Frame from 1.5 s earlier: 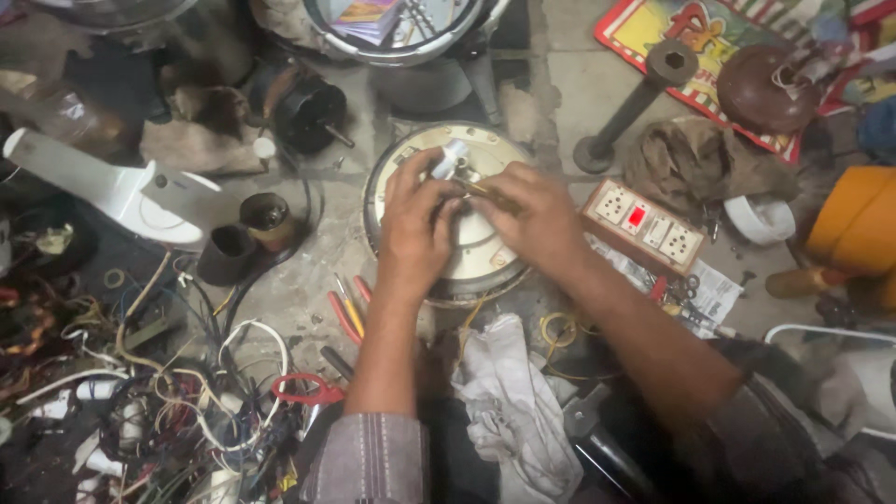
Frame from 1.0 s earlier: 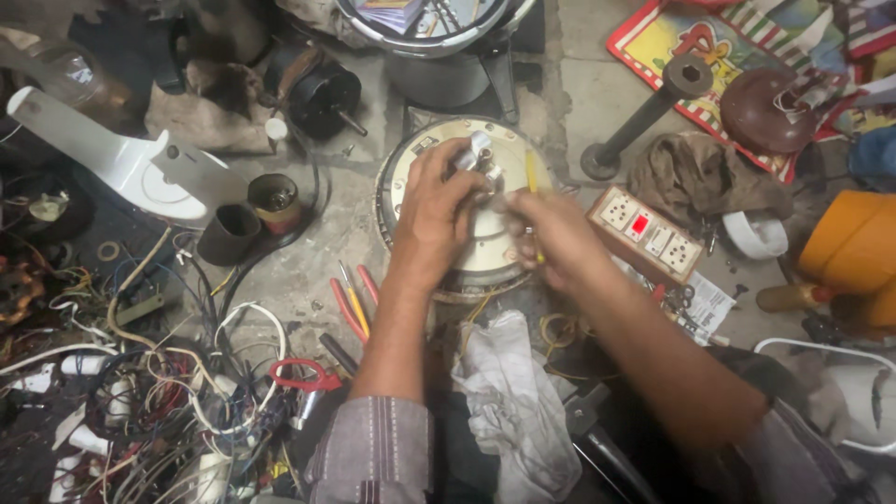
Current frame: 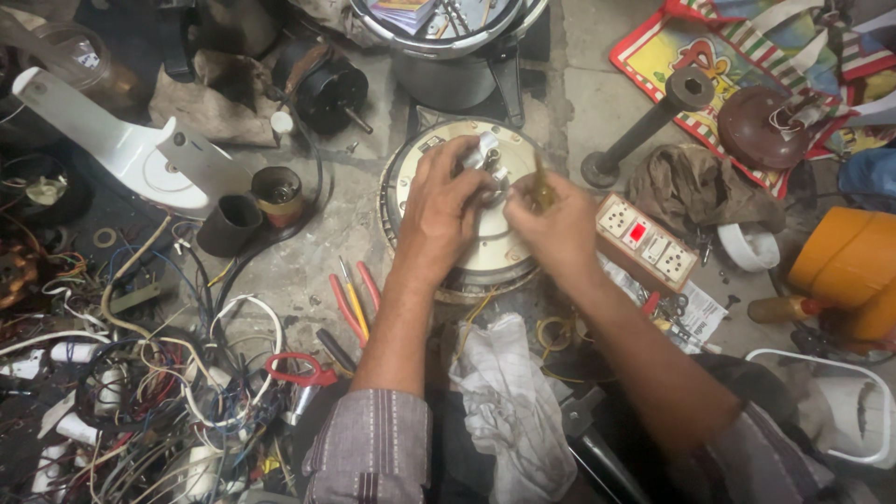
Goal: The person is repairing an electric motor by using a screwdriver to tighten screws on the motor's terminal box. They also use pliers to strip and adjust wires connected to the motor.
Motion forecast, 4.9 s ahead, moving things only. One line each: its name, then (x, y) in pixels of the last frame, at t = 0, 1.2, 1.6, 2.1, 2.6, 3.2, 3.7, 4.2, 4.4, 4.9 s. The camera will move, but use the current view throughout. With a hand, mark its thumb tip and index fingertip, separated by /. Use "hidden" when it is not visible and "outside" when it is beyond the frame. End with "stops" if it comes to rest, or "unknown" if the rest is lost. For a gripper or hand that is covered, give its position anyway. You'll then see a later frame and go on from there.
yellow tester screwdriver: (539, 182) (549, 221) (547, 222) (526, 216) (525, 218) (527, 213) (529, 216) (524, 210) (524, 206) (531, 220)
right hand: (510, 196)/(516, 189) (557, 239)/(543, 209) (557, 245)/(548, 214) (534, 235)/(525, 212) (535, 229)/(524, 211) (534, 216)/(523, 208) (539, 214)/(527, 215) (527, 218)/(523, 208) (529, 214)/(524, 211) (530, 234)/(529, 216)

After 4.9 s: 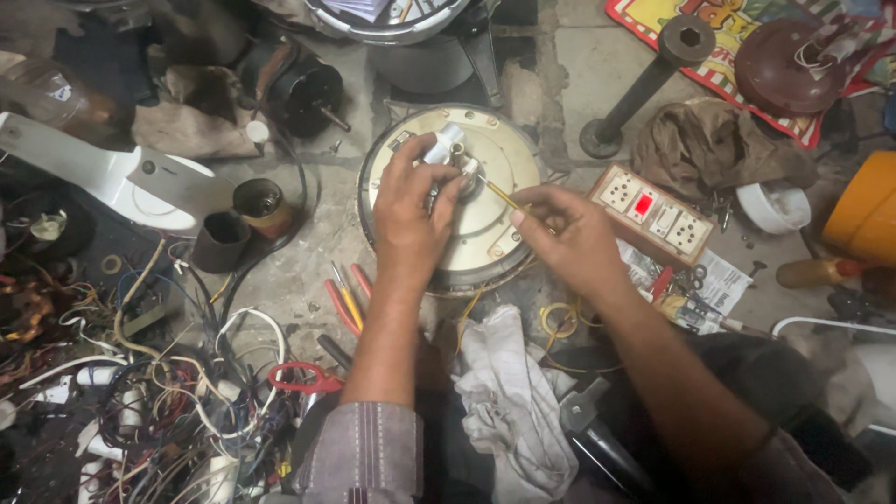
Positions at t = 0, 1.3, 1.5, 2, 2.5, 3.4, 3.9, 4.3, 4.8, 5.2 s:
yellow tester screwdriver: (514, 207) (515, 209) (509, 206) (506, 205) (508, 204) (505, 196) (507, 193) (503, 192) (505, 190) (522, 186)
right hand: (514, 222)/(513, 203) (509, 222)/(510, 201) (510, 217)/(504, 202) (510, 210)/(500, 200) (514, 206)/(506, 200) (504, 206)/(501, 196) (513, 196)/(509, 200) (511, 197)/(511, 199) (513, 188)/(508, 195) (532, 198)/(527, 188)

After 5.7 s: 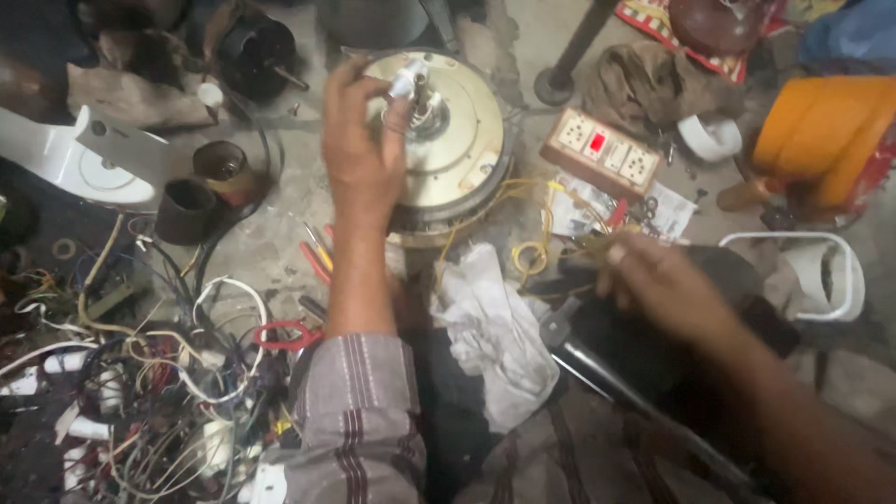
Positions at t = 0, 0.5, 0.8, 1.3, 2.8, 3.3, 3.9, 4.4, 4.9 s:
yellow tester screwdriver: (599, 246) hidden hidden hidden hidden (546, 307) hidden hidden hidden
thin yellow test wire: (546, 231) (531, 231) (520, 220) (512, 231) (523, 240) (561, 235) (597, 247) (357, 324) (345, 316)
left hand: (403, 102)/(384, 87) (233, 299)/(226, 291) (237, 370)/(232, 359) (296, 339)/(289, 328) (467, 302)/(473, 286) (492, 313)/(487, 307) (404, 297)/(407, 280) (309, 301)/(305, 290) (285, 302)/(272, 304)
right hand: (616, 257)/(594, 260) (444, 287)/(418, 260) (410, 313)/(403, 305) (421, 302)/(413, 288) (514, 254)/(506, 236) (498, 286)/(510, 312) (622, 152)/(614, 141) (604, 213)/(593, 202) (619, 174)/(635, 147)

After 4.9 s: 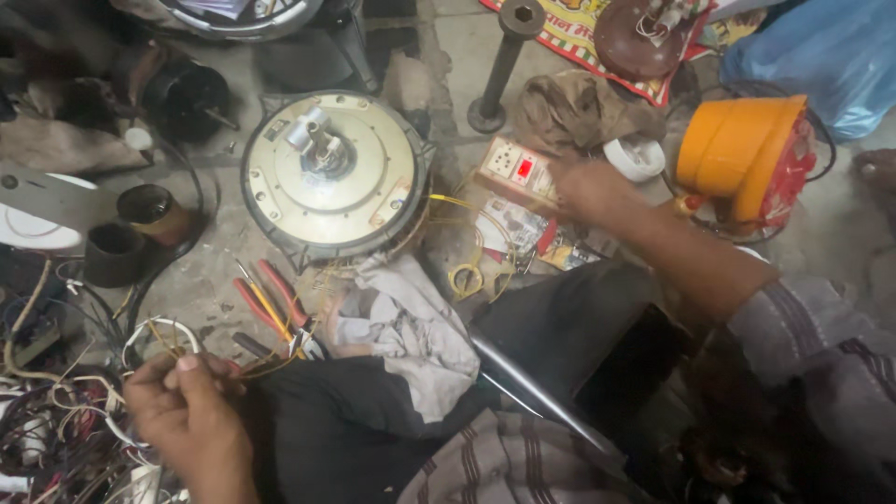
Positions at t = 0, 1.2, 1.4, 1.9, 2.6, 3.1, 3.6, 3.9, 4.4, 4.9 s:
yellow tester screwdriver: hidden (531, 132) (502, 100) (356, 103) (349, 115) (342, 136) (334, 67) (425, 31) (567, 77) (614, 94)
round cream ceiling fan motor: (332, 174) (332, 174) (332, 174) (332, 174) (332, 174) (329, 175) (303, 131) (376, 125) (500, 162) (544, 171)
thin yellow test wire: (259, 368) (202, 297) (146, 214) (138, 189) (148, 189) (178, 188) (203, 224) (278, 219) (451, 209) (467, 216)
left hand: (190, 359)/(177, 361) (194, 325)/(192, 316) (160, 239)/(157, 236) (144, 212)/(141, 209) (152, 207)/(143, 204) (179, 213)/(169, 209) (212, 247)/(197, 239) outside (435, 259)/(422, 246) (365, 213)/(374, 190)
right hand: (552, 208)/(566, 182) (522, 142)/(528, 113) (499, 114)/(501, 81) (383, 103)/(355, 90) (367, 123)/(358, 101) (342, 122)/(367, 155) (353, 47)/(361, 100) outside/(454, 63) (613, 49)/(584, 129) (651, 68)/(629, 141)

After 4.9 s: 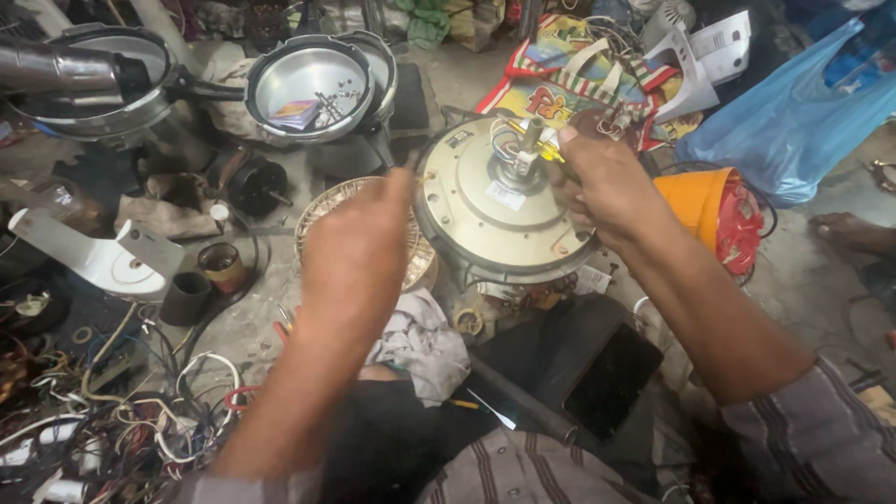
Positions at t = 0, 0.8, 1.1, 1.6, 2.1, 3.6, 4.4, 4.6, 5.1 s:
yellow tester screwdriver: (545, 147) (502, 175) (505, 174) (511, 172) (488, 184) (465, 216) (494, 225) (491, 235) (499, 235)
round cream ceiling fan motor: (507, 197) (471, 217) (472, 217) (476, 213) (460, 221) (442, 253) (469, 258) (465, 268) (475, 268)
thin yellow test wire: (449, 207) (465, 219) (465, 210) hidden hidden hidden outside outside outside
left hand: (387, 214)/(394, 198) (458, 240)/(451, 234) (463, 224)/(454, 218) (354, 276)/(352, 270) (172, 320)/(172, 317) unknown
right hand: (563, 131)/(559, 176) (524, 165)/(525, 196) (527, 162)/(517, 195) (533, 160)/(527, 196) (509, 173)/(508, 199) (484, 206)/(481, 237) (513, 216)/(506, 243) (509, 222)/(503, 250) (519, 225)/(515, 253)

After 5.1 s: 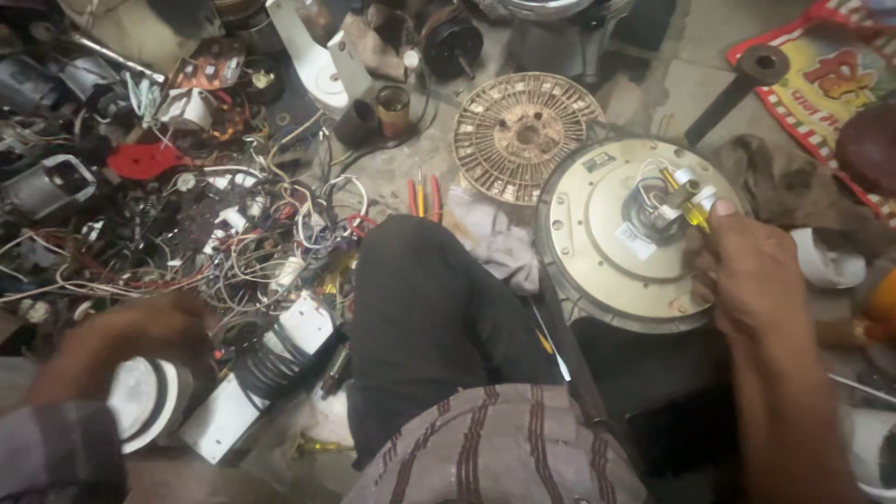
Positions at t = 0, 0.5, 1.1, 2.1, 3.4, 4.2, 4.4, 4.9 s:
yellow tester screwdriver: (690, 209) (695, 208) (699, 160) (680, 170) (669, 173) (674, 173) stops
round cream ceiling fan motor: (636, 234) (637, 233) (635, 192) (618, 197) stops
thin yellow test wire: (273, 308) (332, 262) (477, 149) (430, 236) (420, 238) (415, 240) (414, 241) (412, 248)
left hand: (203, 322)/(196, 320) (252, 235)/(250, 234) (477, 168)/(477, 156) (576, 196)/(585, 184) (587, 208)/(596, 191) (571, 198)/(577, 180) (574, 195)/(573, 187) (568, 199)/(584, 183)
right hand: (723, 209)/(697, 236) (729, 202)/(704, 238) (733, 155)/(704, 191) (712, 166)/(679, 202) (704, 165)/(673, 207) (707, 166)/(675, 207) (707, 168)/(676, 206) (713, 169)/(682, 214)

